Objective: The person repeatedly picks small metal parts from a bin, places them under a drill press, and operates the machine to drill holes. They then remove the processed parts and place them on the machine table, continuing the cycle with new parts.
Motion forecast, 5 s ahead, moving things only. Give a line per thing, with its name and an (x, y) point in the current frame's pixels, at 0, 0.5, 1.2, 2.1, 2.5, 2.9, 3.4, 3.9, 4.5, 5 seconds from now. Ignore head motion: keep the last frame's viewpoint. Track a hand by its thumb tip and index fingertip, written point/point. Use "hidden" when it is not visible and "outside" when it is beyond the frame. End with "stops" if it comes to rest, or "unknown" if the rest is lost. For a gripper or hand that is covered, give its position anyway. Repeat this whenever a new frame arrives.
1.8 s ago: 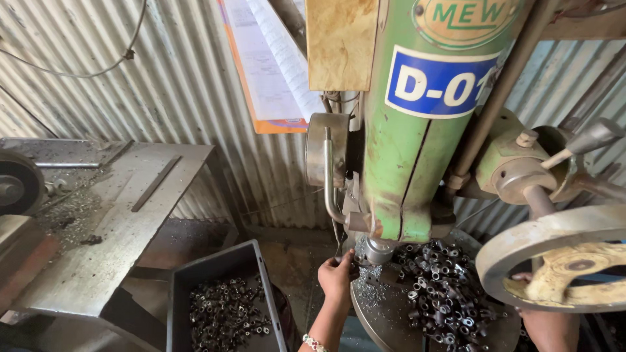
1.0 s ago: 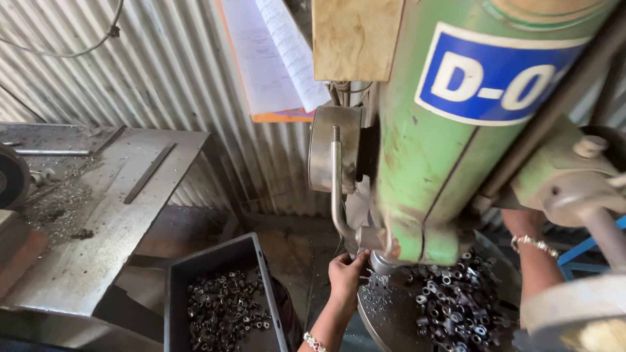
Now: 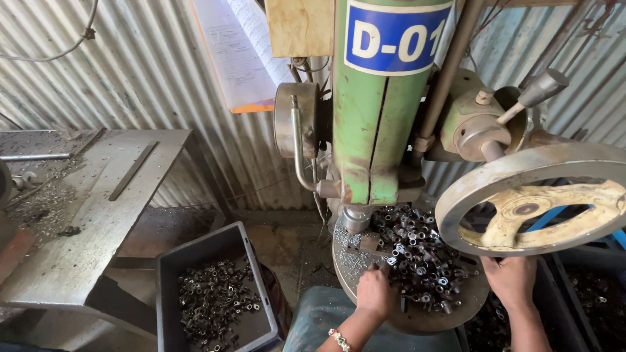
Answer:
small dark metal part: hidden (327, 239) (343, 236) (344, 238) (335, 239) (347, 237) (343, 233) (330, 235) (336, 263) (335, 267)
drill press feed lever: (510, 218) (507, 216) (521, 191) (521, 189) (521, 188) (514, 184) (516, 181) (519, 178) (504, 201) (506, 199)
left hand: (397, 287)/(386, 271) (337, 242)/(329, 234) (341, 242)/(342, 230) (345, 238)/(345, 237) (327, 227)/(327, 239) (343, 227)/(344, 235) (346, 233)/(347, 240) (320, 230)/(323, 242) (317, 253)/(322, 262) (331, 268)/(328, 262)
right hand: (480, 249)/(493, 237) (480, 243)/(493, 229) (486, 242)/(505, 234) (462, 149)/(463, 148) (490, 234)/(496, 230) (491, 238)/(500, 232) (464, 166)/(469, 160) (489, 221)/(494, 215) (481, 225)/(492, 214) (481, 224)/(490, 219)

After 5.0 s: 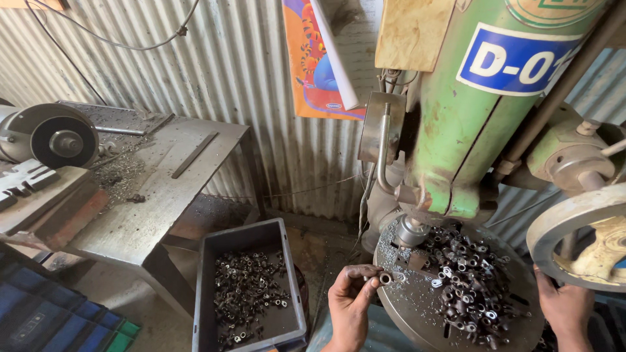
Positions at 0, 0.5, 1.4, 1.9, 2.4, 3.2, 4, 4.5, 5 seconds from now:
small dark metal part: (381, 279) (347, 262) hidden hidden hidden hidden hidden hidden hidden
drill press feed lever: (568, 244) hidden hidden hidden hidden (581, 243) (575, 234) (571, 228) (556, 241)
left hand: (377, 279)/(375, 272) (331, 263)/(332, 261) (448, 316)/(441, 302) (454, 321)/(449, 301) (375, 260)/(375, 256) (383, 253)/(385, 248) (385, 252)/(384, 251) (377, 243)/(375, 252) (384, 250)/(383, 258)

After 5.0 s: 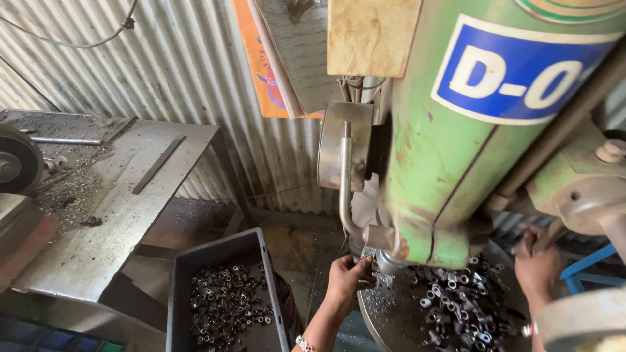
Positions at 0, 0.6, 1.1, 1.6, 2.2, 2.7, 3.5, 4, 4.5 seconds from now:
small dark metal part: (370, 266) (330, 249) hidden hidden hidden hidden hidden hidden hidden
small dark metal part: hidden hidden hidden (363, 282) (367, 255) (368, 260) (369, 260) (372, 257) (365, 251)
drill press feed lever: (550, 236) (572, 227) (561, 251) (566, 238) (571, 221) (570, 239) (554, 239) (553, 223) (560, 232)
left hand: (369, 257)/(369, 265) (313, 247)/(321, 254) (423, 339)/(409, 326) (361, 282)/(360, 277) (365, 257)/(367, 253) (367, 261)/(366, 253) (371, 263)/(375, 261) (368, 257)/(369, 253) (361, 243)/(362, 239)
right hand: (526, 230)/(537, 238) (533, 269)/(545, 261) (537, 288)/(550, 294) (518, 291)/(542, 276) (541, 282)/(554, 270) (537, 294)/(542, 279) (523, 235)/(535, 237) (520, 221)/(521, 228) (538, 284)/(555, 262)

